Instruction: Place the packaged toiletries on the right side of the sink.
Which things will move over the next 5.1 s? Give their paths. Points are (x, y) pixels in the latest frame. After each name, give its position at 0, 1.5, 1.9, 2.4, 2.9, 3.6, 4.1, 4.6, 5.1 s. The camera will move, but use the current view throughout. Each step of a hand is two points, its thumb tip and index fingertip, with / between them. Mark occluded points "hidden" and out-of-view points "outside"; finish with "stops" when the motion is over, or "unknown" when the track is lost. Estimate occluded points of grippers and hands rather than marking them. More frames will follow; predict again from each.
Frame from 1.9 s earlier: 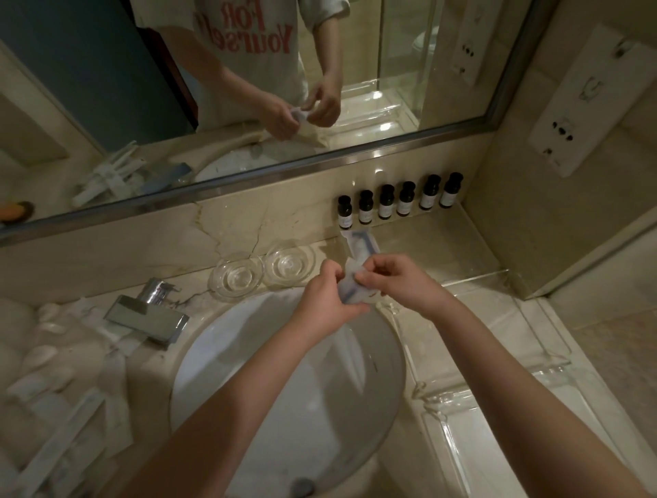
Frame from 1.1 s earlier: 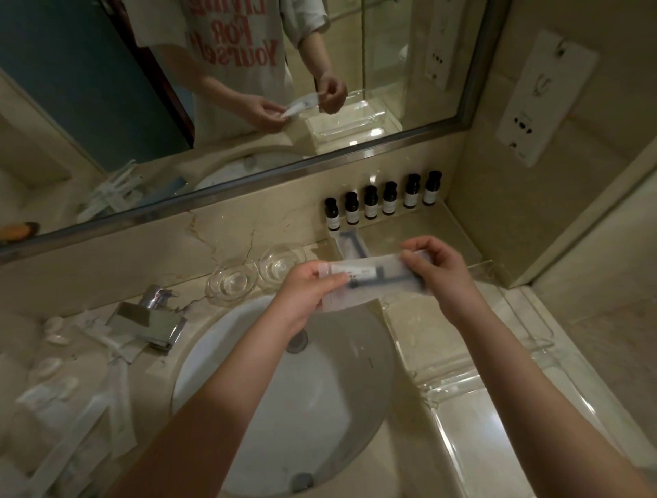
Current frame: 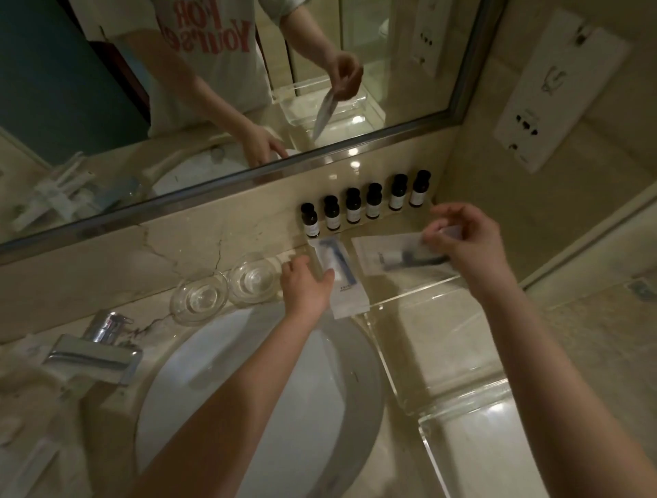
razor kit in translucent packet: (406, 253) (373, 259) (369, 256) (371, 264) stops
left hand: (330, 269)/(306, 259) (346, 287)/(333, 251) (347, 287)/(334, 251) (247, 353)/(243, 324) outside outside outside outside outside
right hand: (427, 237)/(430, 215) (368, 275)/(368, 246) (362, 272)/(361, 240) (300, 347)/(299, 317) outside outside outside outside outside

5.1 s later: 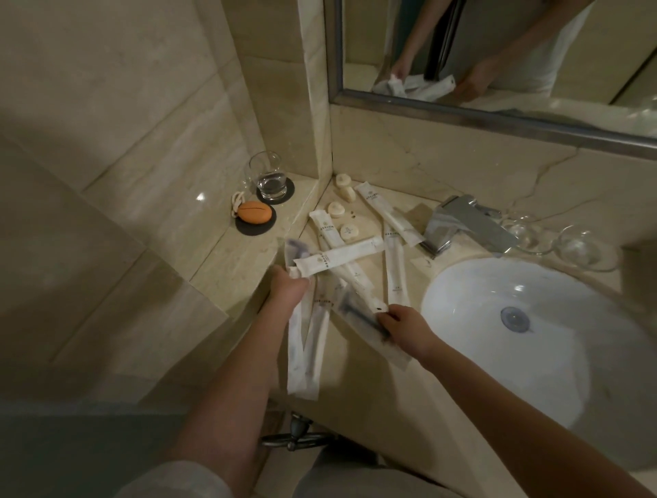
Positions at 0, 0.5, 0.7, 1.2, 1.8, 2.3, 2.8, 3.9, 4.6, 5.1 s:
razor kit in translucent packet: (370, 322) (379, 339) (396, 310) (566, 294) outside outside outside outside stops
razor kit in translucent packet: (297, 265) (276, 249) (294, 241) (475, 229) outside outside outside outside outside outside
left hand: (309, 279)/(285, 270) (295, 263)/(271, 254) (318, 253)/(294, 242) (466, 226)/(467, 233) outside outside outside outside outside outside
right hand: (378, 313)/(379, 329) (367, 333)/(375, 338) (386, 305)/(394, 312) (560, 285)/(557, 297) outside outside outside outside outside outside

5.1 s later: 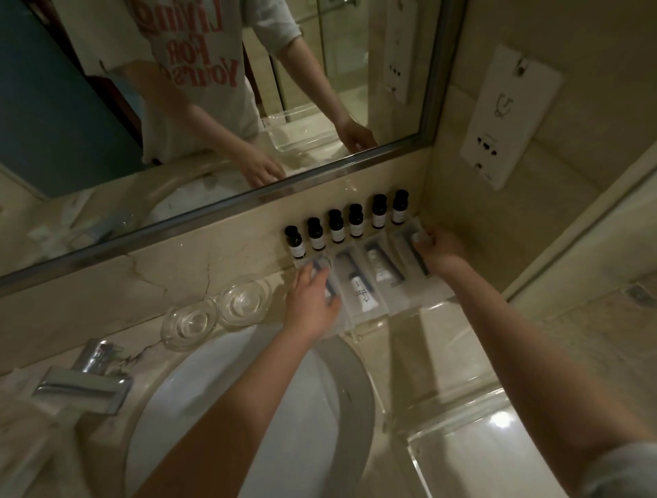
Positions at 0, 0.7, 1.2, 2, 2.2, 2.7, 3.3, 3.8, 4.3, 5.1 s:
long white toiletry packet: hidden hidden hidden outside outside outside outside outside outside (463, 496)
long white toiletry packet: hidden hidden hidden outside outside outside outside outside outside (345, 385)
left hand: (337, 291)/(324, 262) (348, 311)/(338, 277) (329, 313)/(319, 278) outside outside outside outside outside (200, 451)/(198, 461) (370, 350)/(366, 359)
right hand: (415, 232)/(416, 234) (411, 264)/(403, 241) (389, 295)/(389, 265) outside outside outside outside outside outside (467, 436)/(459, 413)

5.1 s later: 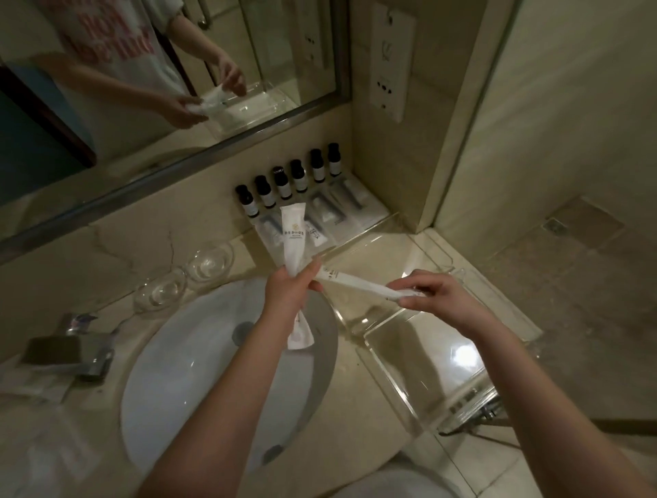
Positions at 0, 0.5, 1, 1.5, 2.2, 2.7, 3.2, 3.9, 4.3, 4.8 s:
long white toiletry packet: (366, 285) (356, 276) (367, 253) (359, 257) (363, 251) stops
long white toiletry packet: (296, 274) (292, 278) (274, 280) (271, 280) (292, 277) (335, 256) (327, 269) (382, 264) (373, 263) (368, 263)
left hand: (317, 259)/(316, 269) (310, 275)/(306, 277) (287, 283)/(289, 275) (283, 284)/(285, 279) (303, 287)/(306, 287) (272, 270)/(256, 270) (333, 276)/(334, 286) (346, 291)/(343, 273) (348, 299)/(346, 276) (336, 295)/(333, 273)
right hand: (397, 305)/(389, 289) (398, 268)/(404, 267) (390, 234)/(401, 222) (376, 246)/(387, 232) (338, 239)/(343, 225) (383, 246)/(384, 248) (373, 252)/(374, 238) (405, 241)/(415, 242) (392, 254)/(401, 232) (377, 273)/(377, 252)

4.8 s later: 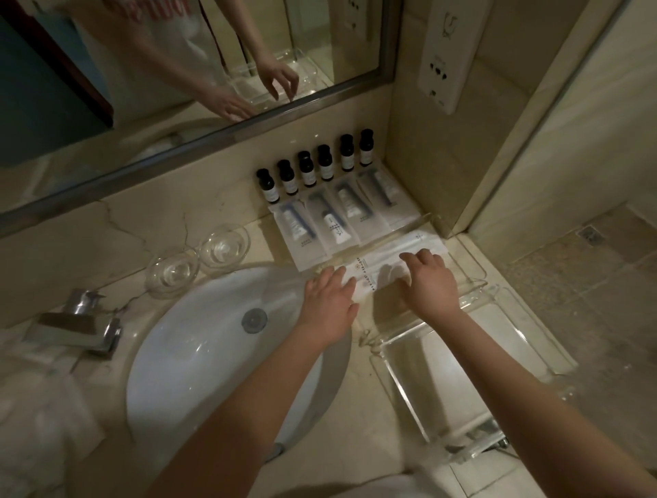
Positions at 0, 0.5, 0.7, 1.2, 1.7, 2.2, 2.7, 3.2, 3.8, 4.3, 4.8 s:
long white toiletry packet: hidden (50, 463) (50, 463) (50, 463) (39, 457) outside (175, 392) (310, 355) (416, 280) (406, 284) (404, 282)
long white toiletry packet: hidden outside outside outside outside outside (120, 449) (279, 351) (310, 307) stops
left hand: (356, 300)/(354, 274) (194, 392)/(183, 366) (109, 468)/(96, 444) outside outside outside (161, 395)/(150, 406) (316, 336)/(308, 338) (333, 271)/(331, 285) (324, 274)/(329, 277) (325, 273)/(325, 291)
right hand: (402, 280)/(404, 257) (249, 374)/(247, 337) (178, 442)/(180, 412) outside/(52, 468) (27, 486)/(51, 447) outside/(14, 496) (187, 432)/(175, 428) (321, 305)/(325, 310) (455, 252)/(458, 253) (440, 271)/(453, 244) (407, 289)/(411, 283)

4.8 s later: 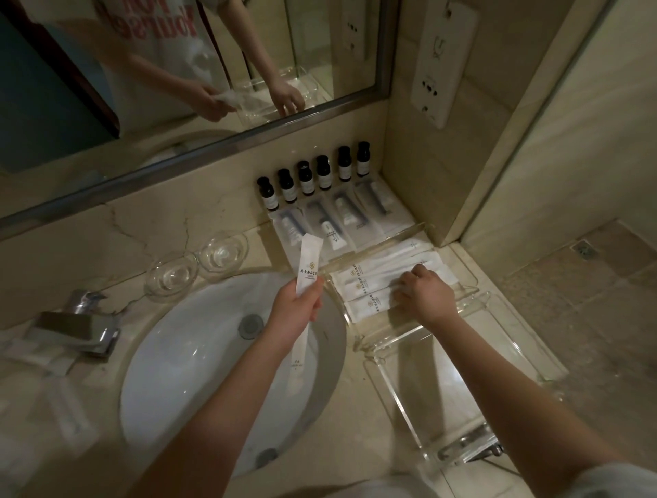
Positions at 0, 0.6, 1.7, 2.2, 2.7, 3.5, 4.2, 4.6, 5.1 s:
long white toiletry packet: (303, 308) (346, 307) (412, 302) (407, 308) (432, 294) stops
long white toiletry packet: outside outside outside outside outside outside outside outside (10, 403)
long white toiletry packet: (69, 414) (69, 414) (69, 414) (69, 414) (69, 414) (69, 414) (40, 408) (41, 432) (115, 404)
left hand: (320, 277)/(320, 294) (357, 291)/(359, 292) (378, 320)/(382, 305) (370, 331)/(374, 320) (321, 323)/(322, 301) outside outside outside (32, 423)/(27, 414)
right hand: (401, 295)/(405, 290) (352, 255)/(350, 237) (434, 269)/(447, 274) (424, 298)/(437, 287) (358, 307)/(363, 281) (57, 452)/(70, 417) (34, 422)/(45, 423) (23, 443)/(57, 447) (117, 417)/(133, 431)

